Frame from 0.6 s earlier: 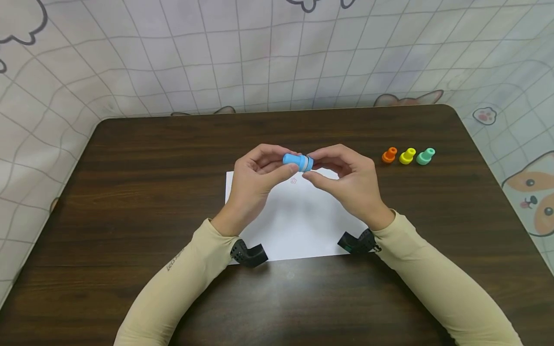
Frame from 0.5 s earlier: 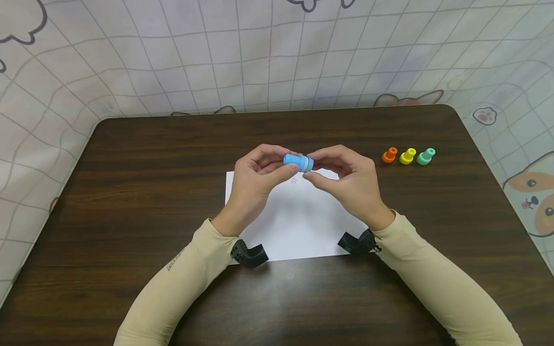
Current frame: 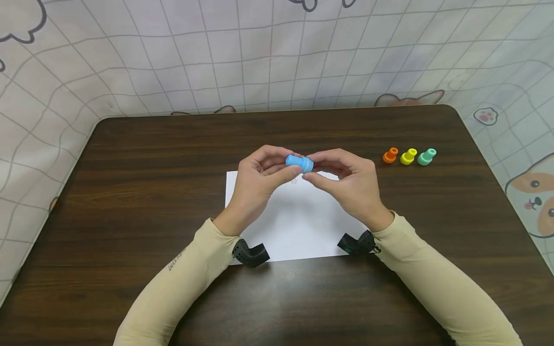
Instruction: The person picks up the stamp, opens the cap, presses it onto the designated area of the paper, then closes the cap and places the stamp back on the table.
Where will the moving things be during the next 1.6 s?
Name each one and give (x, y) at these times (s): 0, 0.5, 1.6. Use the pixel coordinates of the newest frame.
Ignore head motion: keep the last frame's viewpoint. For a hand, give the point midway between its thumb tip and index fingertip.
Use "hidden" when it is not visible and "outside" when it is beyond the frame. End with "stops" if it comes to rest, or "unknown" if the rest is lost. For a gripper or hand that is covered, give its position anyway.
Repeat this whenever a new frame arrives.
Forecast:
blue stamp with cap: (300, 163) (301, 162) (317, 163)

